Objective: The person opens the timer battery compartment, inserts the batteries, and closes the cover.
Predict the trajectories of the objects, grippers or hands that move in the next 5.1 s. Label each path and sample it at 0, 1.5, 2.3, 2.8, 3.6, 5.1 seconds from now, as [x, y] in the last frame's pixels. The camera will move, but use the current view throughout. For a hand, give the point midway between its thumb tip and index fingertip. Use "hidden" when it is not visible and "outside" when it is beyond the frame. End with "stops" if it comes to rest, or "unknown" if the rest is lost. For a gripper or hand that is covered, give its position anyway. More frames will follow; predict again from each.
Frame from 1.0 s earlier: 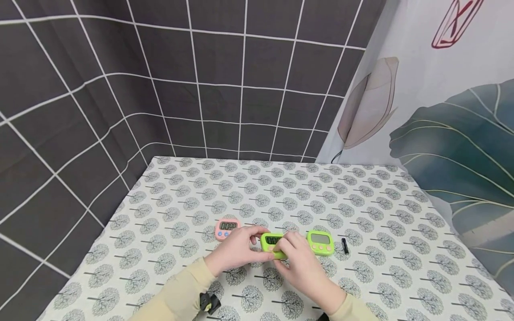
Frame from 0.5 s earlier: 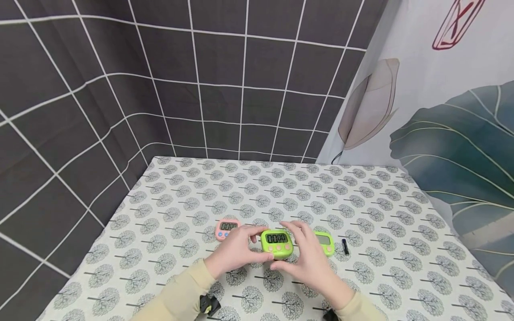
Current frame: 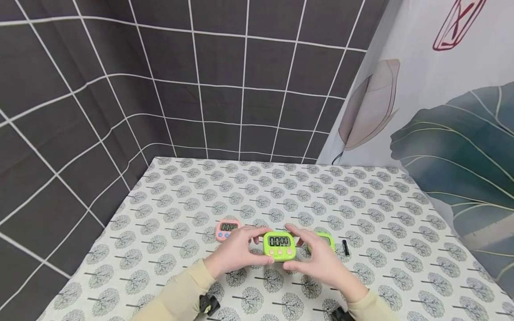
green digital timer: [279, 246] [276, 236] [273, 233] [274, 232] [265, 229] [265, 229]
left hand: [277, 246] [271, 235] [270, 236] [287, 228] [311, 243] [318, 251]
right hand: [289, 246] [282, 241] [280, 236] [306, 235] [328, 243] [327, 244]

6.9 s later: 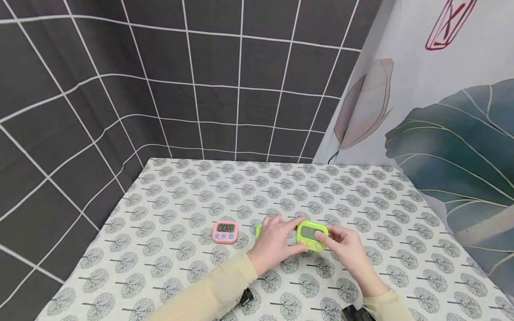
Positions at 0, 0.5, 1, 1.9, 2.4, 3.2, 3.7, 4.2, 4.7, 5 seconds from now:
green digital timer: [312, 236] [307, 235] [306, 238] [299, 240] [299, 240] [295, 249] [293, 254] stops
left hand: [312, 233] [306, 227] [305, 236] [303, 238] [303, 237] [297, 247] [294, 253] [295, 250] [293, 252] [292, 255]
right hand: [319, 234] [313, 239] [311, 243] [298, 252] [298, 253] [305, 247] [303, 255] [303, 254] [302, 256] [302, 258]

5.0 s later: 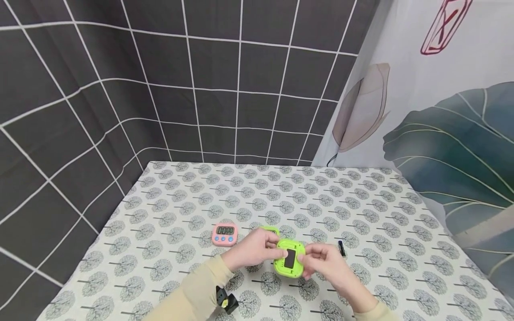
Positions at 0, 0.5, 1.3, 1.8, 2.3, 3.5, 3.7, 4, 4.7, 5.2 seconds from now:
black battery: [341, 248] [341, 248] [341, 248] [341, 248] [341, 248] [341, 248] [341, 248] [341, 246] [340, 245] [330, 241]
green battery cover: hidden hidden [299, 256] [302, 270] [306, 292] stops
right hand: [301, 260] [299, 264] [301, 252] [302, 264] [301, 292] [341, 244] [346, 247] [343, 249] [342, 250] [332, 244]

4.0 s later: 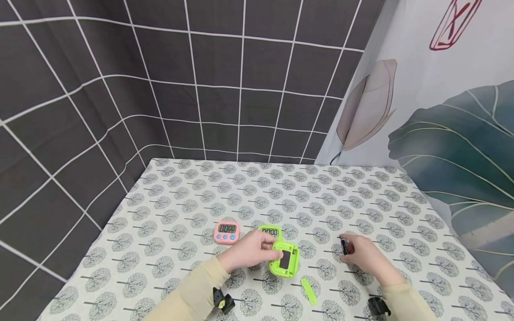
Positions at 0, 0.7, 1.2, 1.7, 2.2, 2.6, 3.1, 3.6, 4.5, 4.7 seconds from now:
black battery: [344, 247] [343, 246] [333, 241] [319, 240] [306, 248] [300, 255] [296, 258] [294, 261] [291, 264] [292, 267]
right hand: [346, 249] [345, 250] [334, 244] [320, 245] [308, 252] [302, 259] [298, 263] [294, 269] [293, 266] [293, 261]

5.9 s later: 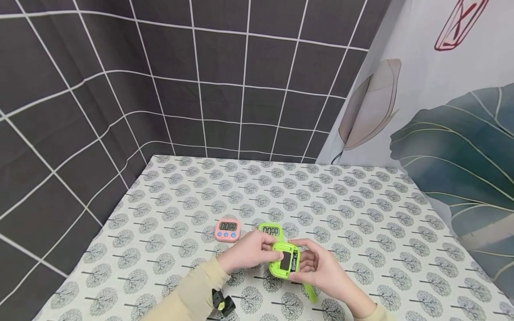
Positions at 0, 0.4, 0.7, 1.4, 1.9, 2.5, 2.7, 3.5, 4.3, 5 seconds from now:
green battery cover: [310, 292] [310, 292] [310, 292] [307, 286] [305, 285] [301, 278] [302, 280] [302, 283] [297, 269] [293, 263]
right hand: [292, 261] [293, 259] [297, 256] [306, 291] [300, 291] [300, 287] [300, 289] [307, 287] [303, 279] [298, 269]

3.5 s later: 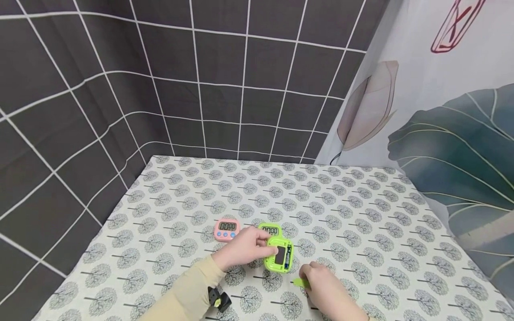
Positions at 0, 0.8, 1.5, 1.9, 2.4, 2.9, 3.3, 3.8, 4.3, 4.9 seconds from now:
green digital timer: [279, 254] [277, 254] [280, 257] [280, 257] [281, 259] [282, 263] [283, 265] [285, 265] [283, 263] [285, 256]
green battery cover: [301, 282] [297, 267] [292, 262] [291, 262] [291, 260] [293, 264] [294, 264] [295, 265] [294, 262] [295, 258]
left hand: [281, 253] [279, 254] [280, 256] [281, 256] [284, 257] [284, 261] [282, 265] [286, 264] [285, 262] [287, 256]
right hand: [306, 287] [302, 278] [297, 269] [294, 272] [293, 264] [295, 273] [295, 274] [297, 272] [295, 271] [297, 263]

